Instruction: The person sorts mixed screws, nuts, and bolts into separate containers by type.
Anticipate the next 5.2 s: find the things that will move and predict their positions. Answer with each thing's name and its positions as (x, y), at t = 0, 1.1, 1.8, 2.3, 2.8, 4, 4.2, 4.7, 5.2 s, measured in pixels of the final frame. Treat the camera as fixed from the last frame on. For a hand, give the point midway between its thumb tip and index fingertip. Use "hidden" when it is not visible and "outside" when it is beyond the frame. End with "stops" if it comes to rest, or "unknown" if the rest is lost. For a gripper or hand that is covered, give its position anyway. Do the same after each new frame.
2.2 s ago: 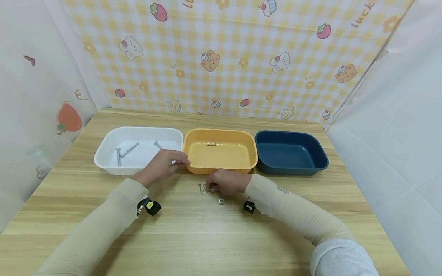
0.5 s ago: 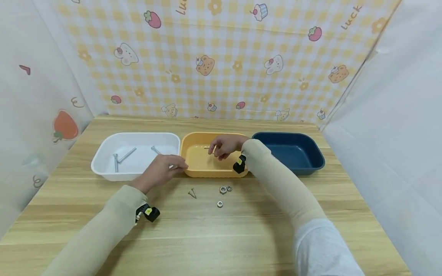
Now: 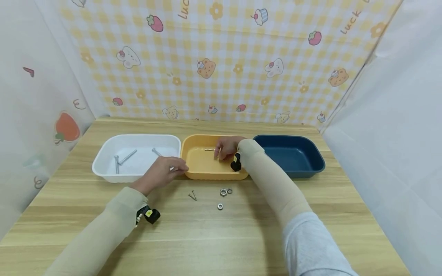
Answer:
small brass screw: (194, 195) (194, 195) (194, 195) (194, 195) (193, 194) (194, 199) (194, 198) (193, 202) (174, 205)
right hand: (216, 159) (215, 154) (200, 174) (190, 195) (188, 199) (193, 197) (192, 199) (196, 197) (175, 210)

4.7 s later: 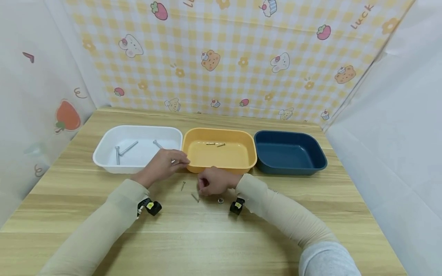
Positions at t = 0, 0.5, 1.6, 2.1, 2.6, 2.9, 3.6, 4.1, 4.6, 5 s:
small brass screw: (195, 197) (175, 199) (195, 181) (203, 165) (209, 153) (212, 148) (221, 147) (221, 145) (225, 147) (229, 150)
left hand: (185, 165) (185, 165) (184, 166) (184, 166) (184, 165) (185, 165) (184, 166) (184, 166) (183, 165) (175, 160)
right hand: (198, 192) (177, 205) (192, 185) (197, 169) (205, 156) (208, 152) (217, 153) (218, 148) (208, 152) (195, 167)

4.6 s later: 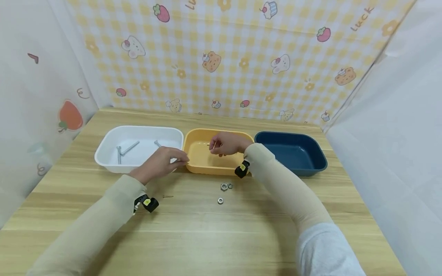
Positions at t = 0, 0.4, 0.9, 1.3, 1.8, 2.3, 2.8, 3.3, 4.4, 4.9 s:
small brass screw: (225, 147) (228, 149) (234, 152) stops
small brass screw: (168, 197) (168, 197) (168, 197) (168, 197) (169, 200) (176, 194) (186, 181) (196, 165) (215, 150) (221, 155)
left hand: (183, 164) (176, 160) (178, 155) (177, 156) (179, 159) (181, 162) stops
right hand: (208, 152) (196, 167) (177, 194) (167, 201) (168, 198) (173, 195) (182, 183) (193, 165) (213, 153) (217, 157)

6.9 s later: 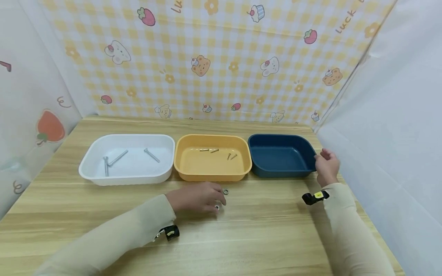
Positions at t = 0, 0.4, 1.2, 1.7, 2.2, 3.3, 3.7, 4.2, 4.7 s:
silver hex nut: (217, 207) (217, 207) (217, 207) hidden hidden (260, 159) (258, 160) (255, 163) (252, 165)
dark blue plastic tray: (282, 156) (278, 155) (272, 156) stops
yellow plastic tray: (213, 157) (208, 158) (200, 159) stops
white plastic tray: (127, 159) (123, 159) (114, 158) stops
left hand: (219, 212) (219, 217) (217, 215) (223, 203) (234, 186) (260, 157) (256, 161) (258, 161) (254, 161)
right hand: (319, 153) (312, 157) (306, 159) stops

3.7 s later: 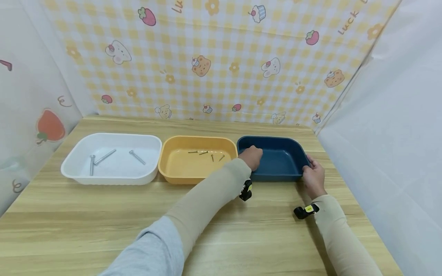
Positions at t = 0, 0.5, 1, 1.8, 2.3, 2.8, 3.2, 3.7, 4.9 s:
large silver hex nut: hidden hidden hidden hidden (221, 193) (221, 193) (230, 181) (242, 166) hidden
left hand: (256, 162) (257, 162) (253, 162) (223, 196) (218, 196) (221, 200) (233, 190) (243, 164) (260, 158)

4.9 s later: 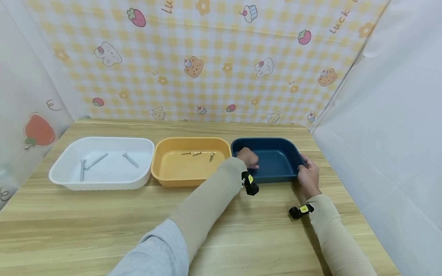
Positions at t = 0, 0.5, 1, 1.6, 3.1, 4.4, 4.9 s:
small dark hex nut: (220, 196) (220, 196) (220, 196) (220, 196) (246, 183) hidden hidden
left hand: (256, 159) (251, 156) (257, 156) (235, 186) (246, 182) unknown

